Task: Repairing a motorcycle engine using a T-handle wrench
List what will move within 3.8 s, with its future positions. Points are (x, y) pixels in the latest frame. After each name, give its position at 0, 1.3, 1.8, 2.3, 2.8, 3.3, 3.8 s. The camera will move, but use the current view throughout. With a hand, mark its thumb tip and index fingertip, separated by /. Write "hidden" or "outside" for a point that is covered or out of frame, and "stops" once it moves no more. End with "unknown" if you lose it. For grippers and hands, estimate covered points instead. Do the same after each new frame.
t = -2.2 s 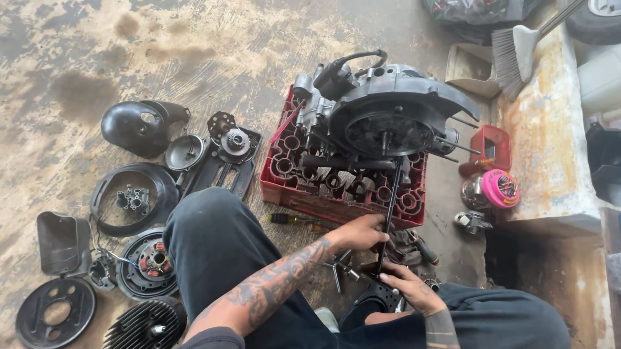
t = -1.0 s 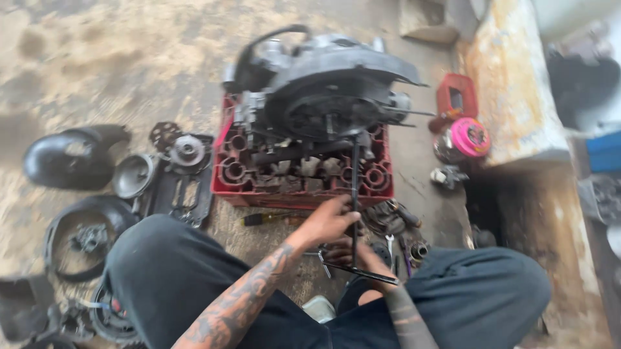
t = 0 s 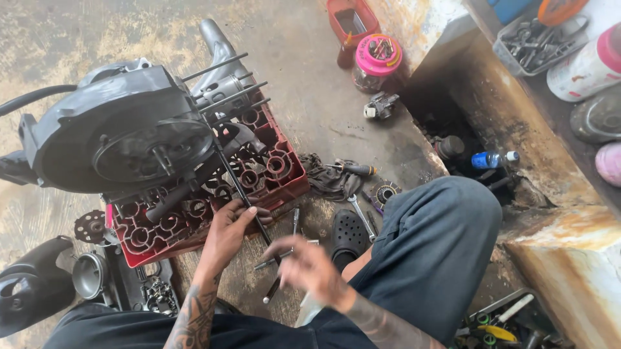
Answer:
black T-handle socket wrench: (246, 204) (247, 212) (242, 217) (261, 211) (266, 203) (227, 248) (178, 249)
left hand: (255, 209)/(263, 209) (243, 202)/(254, 201) (247, 197)/(257, 199) (251, 192)/(260, 189) (254, 191)/(263, 187) (208, 264)/(218, 258) (142, 248)/(156, 232)
right hand: (285, 268)/(271, 251) (287, 240)/(302, 250) (250, 309)/(254, 305) (279, 280)/(283, 295) (302, 256)/(298, 233) (283, 315)/(273, 281) (222, 301)/(226, 272)

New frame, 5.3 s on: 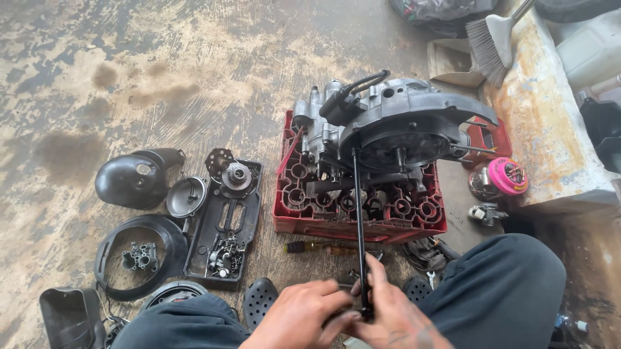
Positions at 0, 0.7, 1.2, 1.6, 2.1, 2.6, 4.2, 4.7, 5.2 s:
black T-handle socket wrench: (360, 233) (370, 267) (425, 254) (411, 251) (383, 243) (365, 242) (411, 228) (402, 223) (403, 270)
left hand: (355, 314)/(342, 309) (369, 311)/(361, 300) (413, 281)/(410, 275) (429, 175)/(444, 165) (521, 112)/(489, 97) (509, 120)/(456, 111) unknown
right hand: (348, 319)/(363, 253) (396, 338)/(369, 304) (422, 304)/(410, 288) (399, 304)/(396, 284) (389, 305)/(380, 289) (372, 313)/(364, 296) (423, 267)/(411, 253) (415, 252)/(401, 243) (407, 259)/(389, 251)

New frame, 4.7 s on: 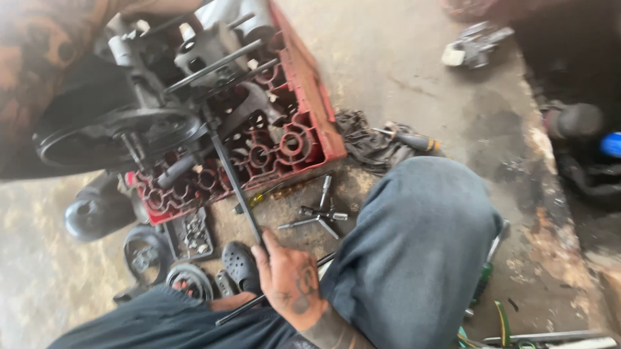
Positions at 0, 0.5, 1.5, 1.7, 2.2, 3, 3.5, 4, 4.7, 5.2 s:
black T-handle socket wrench: (244, 206) (268, 258) (259, 210) (261, 211) (264, 209) (269, 207) (262, 211) (265, 214) (253, 208) (277, 210)
right hand: (255, 246)/(261, 224) (263, 247)/(253, 237) (267, 245)/(268, 236) (255, 251)/(260, 246) (272, 215)/(275, 215) (265, 213)/(272, 212) (260, 208)/(269, 205) (258, 200)/(267, 199) (248, 213)/(249, 212) (276, 237)/(277, 234)

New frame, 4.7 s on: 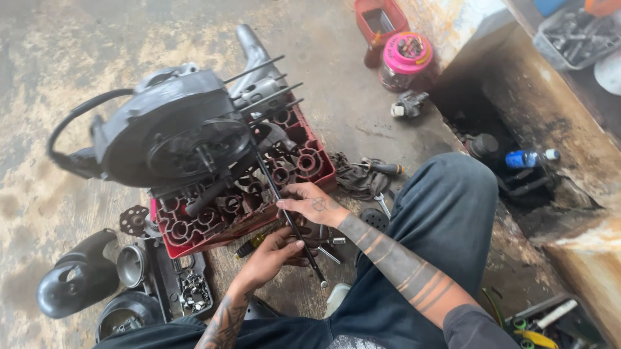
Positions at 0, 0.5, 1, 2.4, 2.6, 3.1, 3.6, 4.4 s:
black T-handle socket wrench: (278, 199) (294, 204) (286, 236) (247, 262) (245, 266) (250, 257) (239, 270) (249, 263)
left hand: (302, 241)/(311, 234) (321, 255)/(325, 249) (315, 248)/(321, 247) (258, 283)/(268, 295) (253, 283)/(264, 296) (262, 281)/(269, 292) (247, 288)/(259, 293) (254, 282)/(264, 286)
right hand: (276, 203)/(274, 205) (299, 219)/(298, 220) (302, 236)/(292, 237) (244, 135)/(248, 123) (244, 133)/(248, 125) (257, 127)/(263, 115) (262, 119)/(257, 115) (258, 121)/(264, 119)

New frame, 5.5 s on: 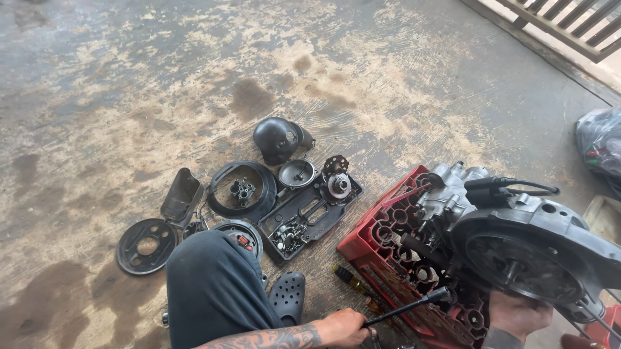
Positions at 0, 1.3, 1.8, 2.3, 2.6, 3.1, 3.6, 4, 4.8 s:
black T-handle socket wrench: (386, 316) (385, 311) (378, 310) (376, 313) (374, 308) (374, 305) (394, 317) outside outside
left hand: (375, 330)/(359, 331) (375, 325)/(354, 327) (370, 326)/(351, 325) (369, 327)/(352, 325) (368, 322)/(351, 323) (366, 321)/(351, 324) (389, 332)/(376, 333) outside outside
right hand: (546, 288)/(544, 261) (534, 286)/(534, 268) (518, 306)/(519, 281) (526, 284)/(526, 288) (521, 290)/(523, 301) (521, 287)/(529, 308) (489, 329)/(492, 323) outside outside

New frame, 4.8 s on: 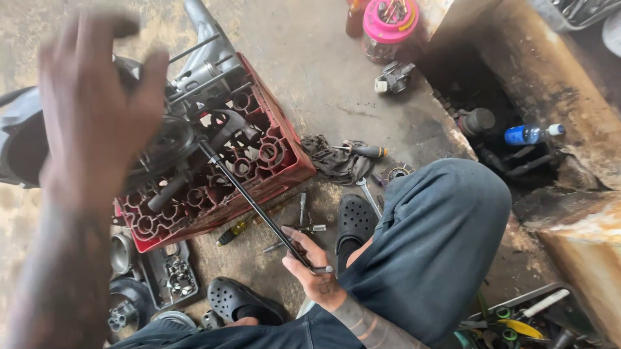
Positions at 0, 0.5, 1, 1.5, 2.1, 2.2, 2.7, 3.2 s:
black T-handle socket wrench: (257, 207) (253, 195) (252, 199) (242, 193) (241, 195) (243, 197) (247, 204) (237, 196)
left hand: (165, 55)/(138, 45) (206, 21)/(168, 37) (210, 22)/(186, 41) (202, 29)/(176, 51) (201, 40)/(172, 52) (198, 43)/(174, 56) (195, 59)/(187, 78) (190, 67)/(180, 85)
right hand: (285, 258)/(281, 229) (282, 251)/(277, 224) (280, 248)/(276, 222) (271, 250)/(267, 221) (266, 256)/(261, 222) (267, 256)/(262, 223) (269, 256)/(262, 219) (258, 296)/(253, 222)

